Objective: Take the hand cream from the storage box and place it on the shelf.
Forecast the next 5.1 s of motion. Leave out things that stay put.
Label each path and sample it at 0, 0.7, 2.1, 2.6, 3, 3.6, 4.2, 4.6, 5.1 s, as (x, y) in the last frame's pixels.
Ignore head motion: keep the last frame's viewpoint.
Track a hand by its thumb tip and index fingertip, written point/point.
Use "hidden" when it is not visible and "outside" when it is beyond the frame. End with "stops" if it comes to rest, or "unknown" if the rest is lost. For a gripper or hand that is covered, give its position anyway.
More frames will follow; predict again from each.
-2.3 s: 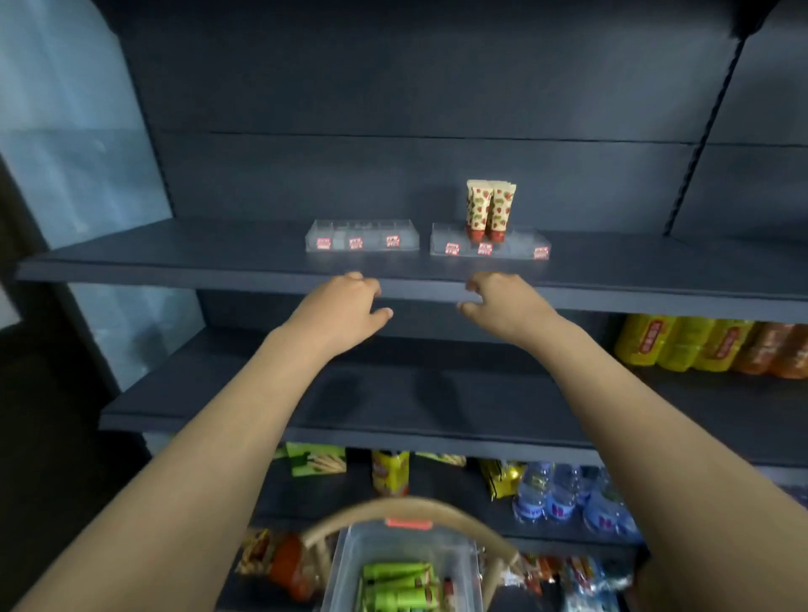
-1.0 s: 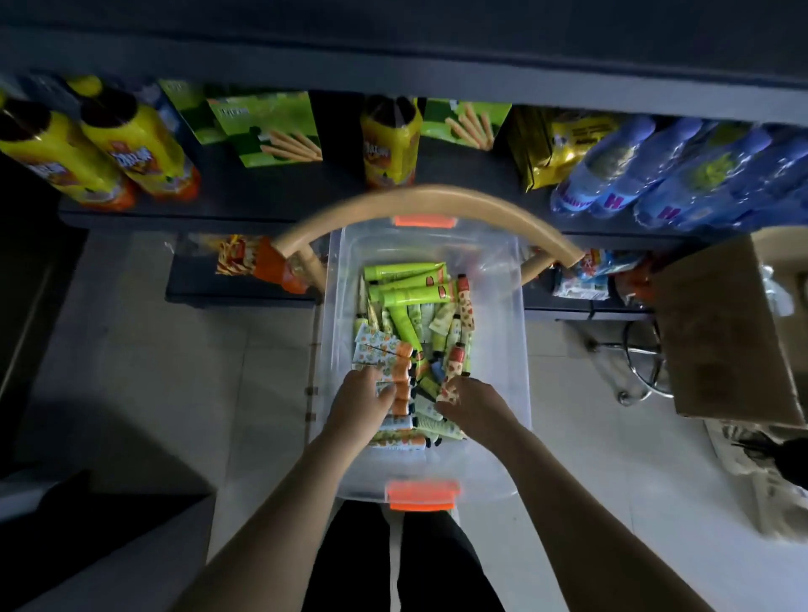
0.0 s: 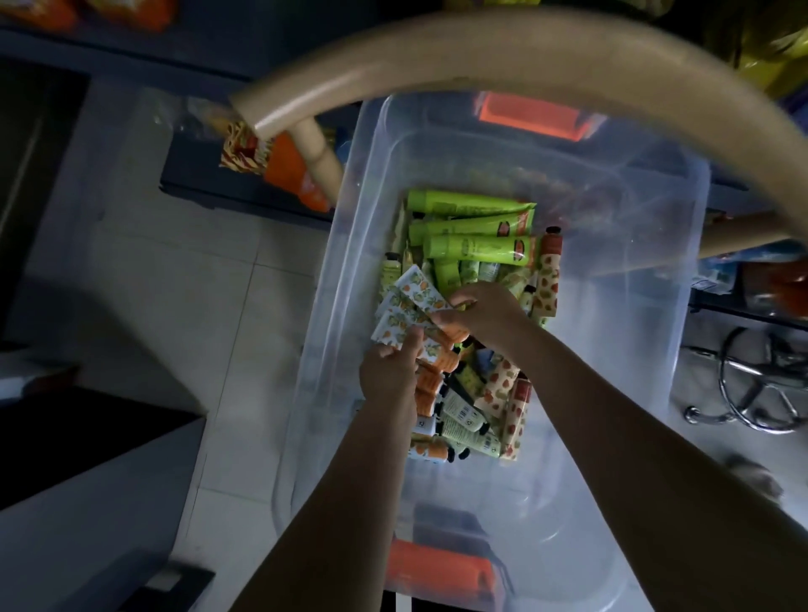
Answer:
orange-print hand cream tube: (412, 341) (492, 240) hidden hidden hidden hidden hidden hidden hidden
left hand: (418, 327)/(401, 350) (594, 172)/(455, 268) unknown
right hand: (429, 313)/(443, 302) (766, 154)/outside unknown

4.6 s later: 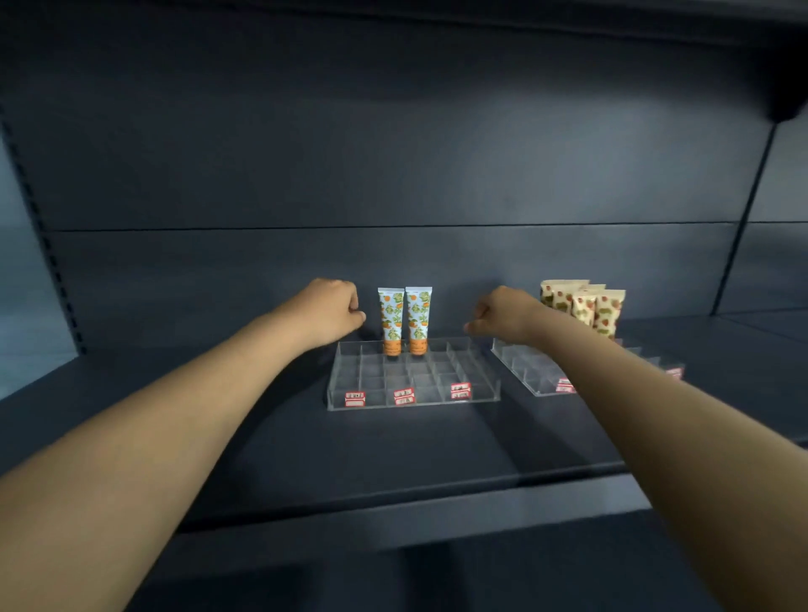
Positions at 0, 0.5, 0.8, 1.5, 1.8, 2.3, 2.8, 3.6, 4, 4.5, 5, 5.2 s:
orange-print hand cream tube: hidden hidden hidden hidden hidden outside outside outside outside (383, 335) (396, 304) (389, 312)
orange-print hand cream tube: hidden hidden hidden hidden hidden outside outside outside outside (472, 335) (432, 309) (428, 318)
left hand: (360, 308)/(349, 311) (495, 376)/(455, 375) (666, 604)/(614, 558) outside outside outside outside outside outside (388, 323)/(384, 316) (399, 298)/(394, 289) (392, 306)/(385, 298)
right hand: (464, 324)/(480, 328) (629, 376)/(642, 375) outside/(773, 492) outside outside outside outside outside outside (458, 363)/(468, 353) (422, 332)/(432, 324) (419, 340)/(430, 334)

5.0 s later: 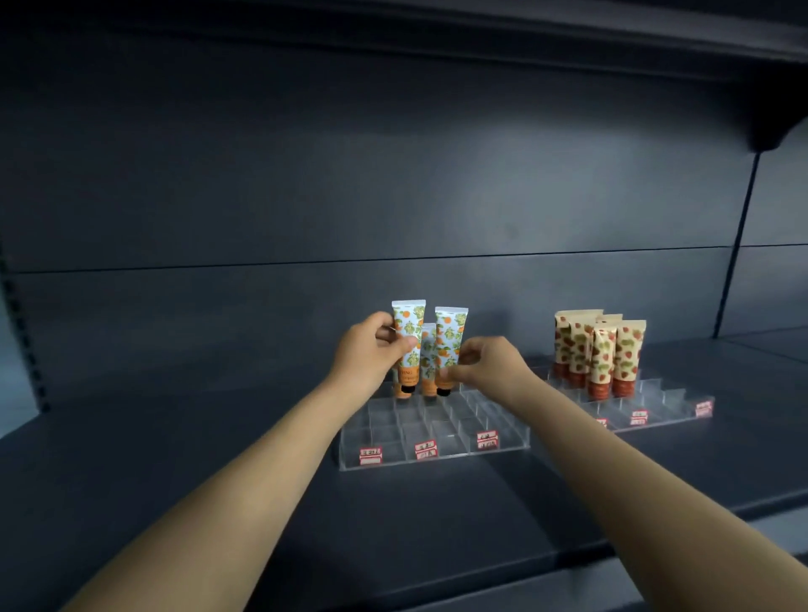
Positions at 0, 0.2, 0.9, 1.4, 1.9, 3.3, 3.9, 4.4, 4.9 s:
orange-print hand cream tube: (409, 343) (399, 352) (404, 371) (404, 370) (402, 355) stops
orange-print hand cream tube: (448, 348) (442, 357) (434, 368) stops
left hand: (412, 337)/(405, 327) (404, 345)/(395, 336) (408, 382)/(398, 367) (405, 389)/(394, 376) (378, 376)/(372, 372) outside outside outside outside
right hand: (438, 373)/(446, 363) (433, 382)/(443, 374) (430, 395)/(435, 383) (430, 400)/(434, 384) (439, 394)/(453, 382) outside outside outside outside

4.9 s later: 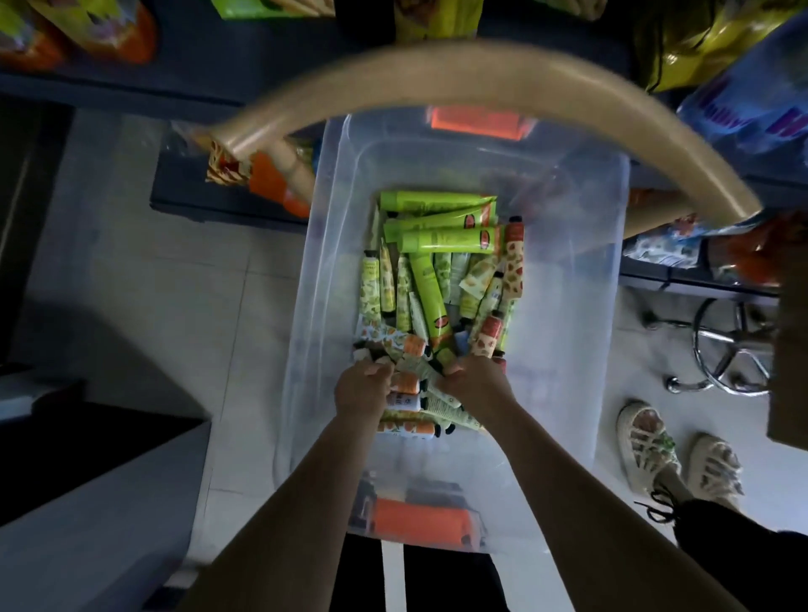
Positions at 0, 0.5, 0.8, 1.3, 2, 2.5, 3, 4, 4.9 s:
orange-print hand cream tube: (393, 338) (393, 338) (394, 330) (387, 316) hidden hidden hidden hidden hidden
green and blue hand cream tube: (423, 374) (424, 363) (452, 339) (465, 322) hidden hidden hidden hidden hidden
left hand: (391, 363)/(394, 379) (387, 339)/(391, 363) (397, 309)/(401, 343) (403, 298)/(388, 311) unknown
right hand: (436, 381)/(445, 384) (430, 384)/(438, 380) (445, 345)/(447, 346) (459, 314)/(464, 326) unknown

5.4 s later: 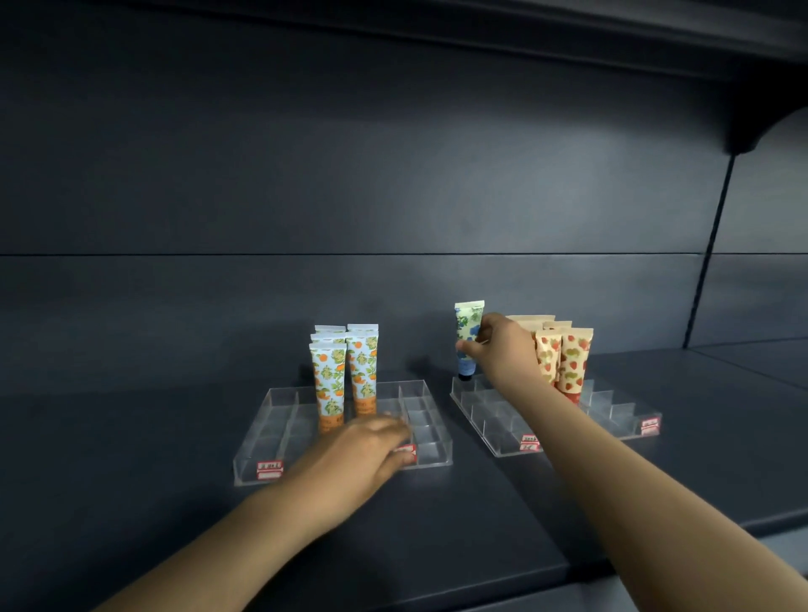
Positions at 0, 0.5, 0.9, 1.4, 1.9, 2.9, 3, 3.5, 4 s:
green and blue hand cream tube: (468, 337) (468, 353) stops
left hand: (418, 449)/(420, 427) (418, 449)/(422, 462) (426, 444)/(418, 438) (433, 445)/(417, 438) outside/(477, 602) unknown
right hand: (458, 341)/(474, 335) (457, 361)/(476, 364) (458, 371)/(478, 379) (483, 395)/(495, 379) (667, 576)/(635, 483) unknown

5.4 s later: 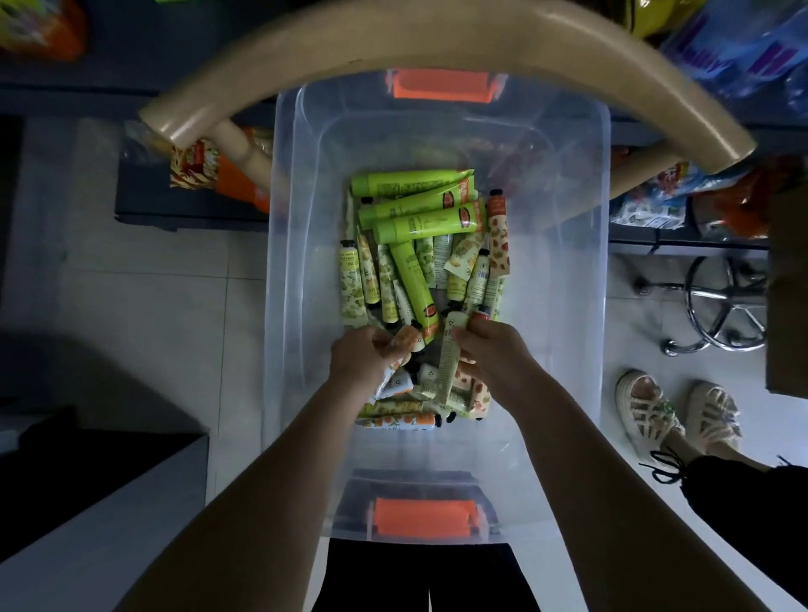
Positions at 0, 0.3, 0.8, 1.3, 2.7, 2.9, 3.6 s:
orange-print hand cream tube: (396, 357) (392, 323) hidden hidden hidden hidden hidden
yellow-green hand cream tube: (449, 357) (487, 303) hidden hidden hidden hidden hidden
left hand: (413, 337)/(394, 349) (408, 284)/(396, 295) unknown
right hand: (450, 330)/(445, 337) (480, 266)/(465, 283) unknown

